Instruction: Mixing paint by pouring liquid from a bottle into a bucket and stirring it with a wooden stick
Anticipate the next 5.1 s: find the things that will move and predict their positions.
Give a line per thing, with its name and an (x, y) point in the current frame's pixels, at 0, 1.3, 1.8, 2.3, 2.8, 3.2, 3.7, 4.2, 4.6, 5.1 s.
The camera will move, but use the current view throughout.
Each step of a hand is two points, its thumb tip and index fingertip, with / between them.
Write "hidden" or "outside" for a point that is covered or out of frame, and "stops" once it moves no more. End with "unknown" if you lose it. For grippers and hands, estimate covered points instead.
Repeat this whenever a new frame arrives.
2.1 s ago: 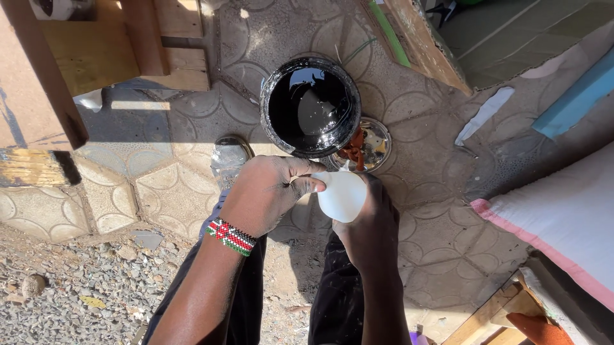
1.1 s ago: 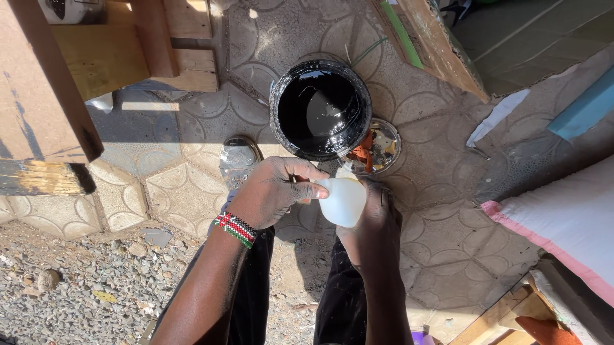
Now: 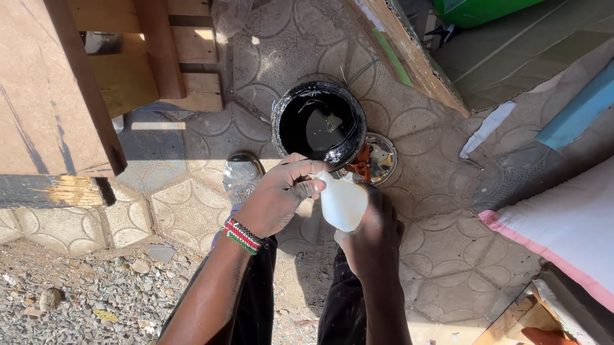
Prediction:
translucent white plastic bottle: (345, 206) (343, 206) (353, 186) (346, 194) (345, 191) (348, 191) (353, 182) outside outside hidden
left hand: (322, 184)/(330, 176) (308, 169)/(301, 189) (313, 166)/(298, 198) (316, 190)/(327, 180) (302, 164)/(311, 160) (323, 170)/(314, 162) (342, 166)/(326, 159) (369, 99)/(385, 72) (324, 101)/(339, 99) (339, 178)/(348, 187)
right hand: (346, 228)/(356, 188) (345, 219)/(348, 186) (352, 216)/(358, 164) (349, 221)/(357, 176) (346, 219)/(358, 175) (349, 217)/(364, 174) (355, 212)/(371, 165) (534, 180)/outside outside (379, 157)/(388, 140)

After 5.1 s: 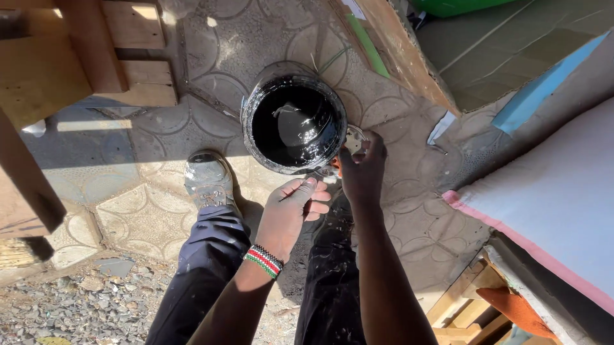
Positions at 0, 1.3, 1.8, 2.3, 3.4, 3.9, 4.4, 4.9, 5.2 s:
orange cloth pad with blackened round end: (339, 165) (358, 196) (345, 190) (341, 186) (344, 167) (350, 208) (343, 261) outside outside
left hand: (316, 180)/(325, 187) (358, 209)/(348, 191) (327, 186)/(328, 193) (325, 183)/(319, 193) (275, 168)/(264, 166) (257, 169)/(251, 155) (358, 309)/(352, 286) outside outside
right hand: (354, 154)/(362, 136) (367, 176)/(360, 170) (356, 189)/(350, 165) (343, 186)/(333, 174) (334, 163)/(339, 163) (336, 196)/(343, 191) (346, 278)/(336, 280) outside outside

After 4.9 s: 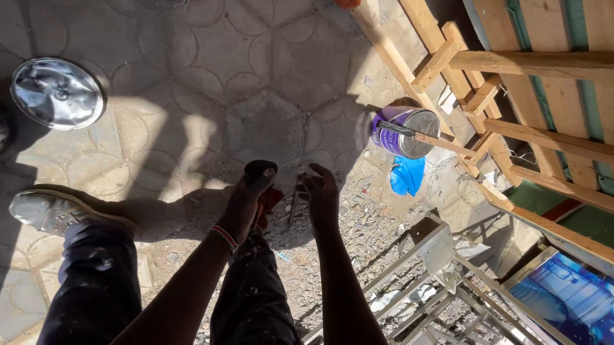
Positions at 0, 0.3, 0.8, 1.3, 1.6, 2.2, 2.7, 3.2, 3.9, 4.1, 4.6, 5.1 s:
orange cloth pad with blackened round end: (263, 184) (362, 168) (304, 157) (171, 173) (167, 119) (351, 153) (316, 153) (170, 168) outside outside outside outside
wooden stirring stick: (429, 140) (429, 140) (441, 136) (299, 90) (183, 109) (353, 138) (317, 134) (159, 148) outside outside outside outside
purple paint can with metal lid: (406, 132) (406, 132) (406, 132) (406, 132) (406, 132) (410, 131) (395, 148) (239, 122) outside outside outside outside
left hand: (282, 181)/(275, 177) (379, 166)/(372, 175) (313, 153)/(311, 161) (184, 165)/(160, 157) (213, 121)/(199, 117) (372, 153)/(357, 151) (335, 149)/(326, 147) (189, 151)/(184, 153) outside outside outside outside
right hand: (303, 177)/(309, 167) (386, 140)/(388, 140) (377, 127)/(380, 126) (254, 128)/(264, 131) (207, 157)/(215, 141) (363, 151)/(380, 137) (384, 148)/(385, 150) (254, 128)/(261, 138) outside outside outside outside

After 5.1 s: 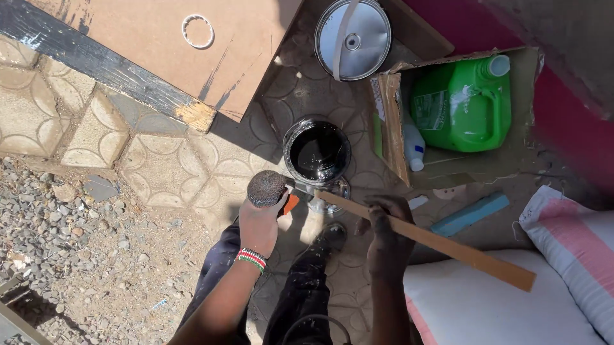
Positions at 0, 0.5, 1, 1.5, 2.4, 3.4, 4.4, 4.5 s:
orange cloth pad with blackened round end: (271, 192) (280, 220) (276, 189) (268, 182) (270, 180) (280, 181) (287, 181) (286, 184)
wooden stirring stick: (408, 231) (344, 201) (336, 187) (343, 207) (336, 196) (350, 206) (344, 205) (349, 209)
left hand: (288, 193)/(279, 191) (289, 210)/(289, 203) (278, 181)/(282, 175) (266, 173)/(281, 166) (271, 170)/(278, 168) (289, 177)/(285, 171) (297, 187)/(292, 176) (297, 186)/(291, 175)
right hand: (364, 204)/(359, 200) (327, 191)/(325, 171) (321, 187)/(327, 167) (325, 192)/(336, 174) (320, 183)/(323, 167) (335, 189)/(340, 178) (334, 197)/(337, 184) (332, 195)/(336, 182)

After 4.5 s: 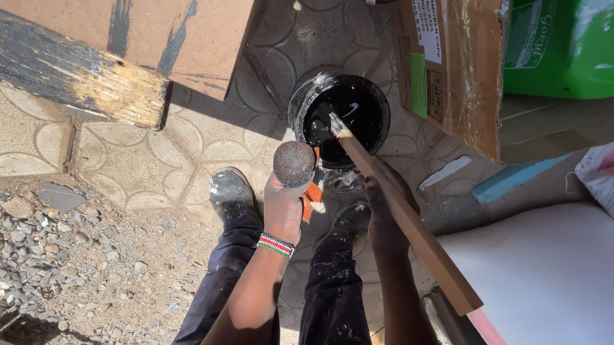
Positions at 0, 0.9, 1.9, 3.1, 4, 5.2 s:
wooden stirring stick: (393, 201) (378, 189) (370, 179) (396, 210) (370, 174) (364, 176)
left hand: (314, 173)/(303, 159) (305, 162)/(300, 153) (301, 159)/(299, 152) (299, 148)/(294, 164) (291, 167)/(296, 164) (287, 156)/(296, 151)
right hand: (366, 183)/(370, 164) (333, 157)/(340, 134) (347, 150)/(358, 136) (360, 184)/(370, 165) (332, 143)/(340, 135) (345, 145)/(356, 129)

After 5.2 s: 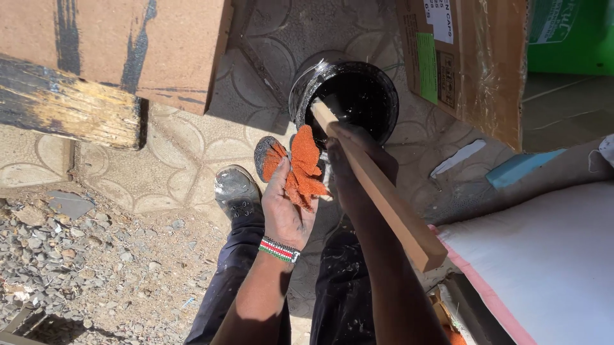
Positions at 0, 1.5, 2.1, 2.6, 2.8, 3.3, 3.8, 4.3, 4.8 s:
wooden stirring stick: (369, 175) (398, 217) (406, 211) (412, 208) (400, 214) (386, 173) (395, 190) (415, 202) (423, 208)
right hand: (347, 143)/(358, 125) (374, 181)/(374, 165) (375, 183)/(386, 165) (376, 174)/(386, 151) (372, 181)/(378, 159) (351, 144)/(349, 128) (362, 156)/(371, 136) (378, 175)/(373, 157) (386, 173)/(392, 154)

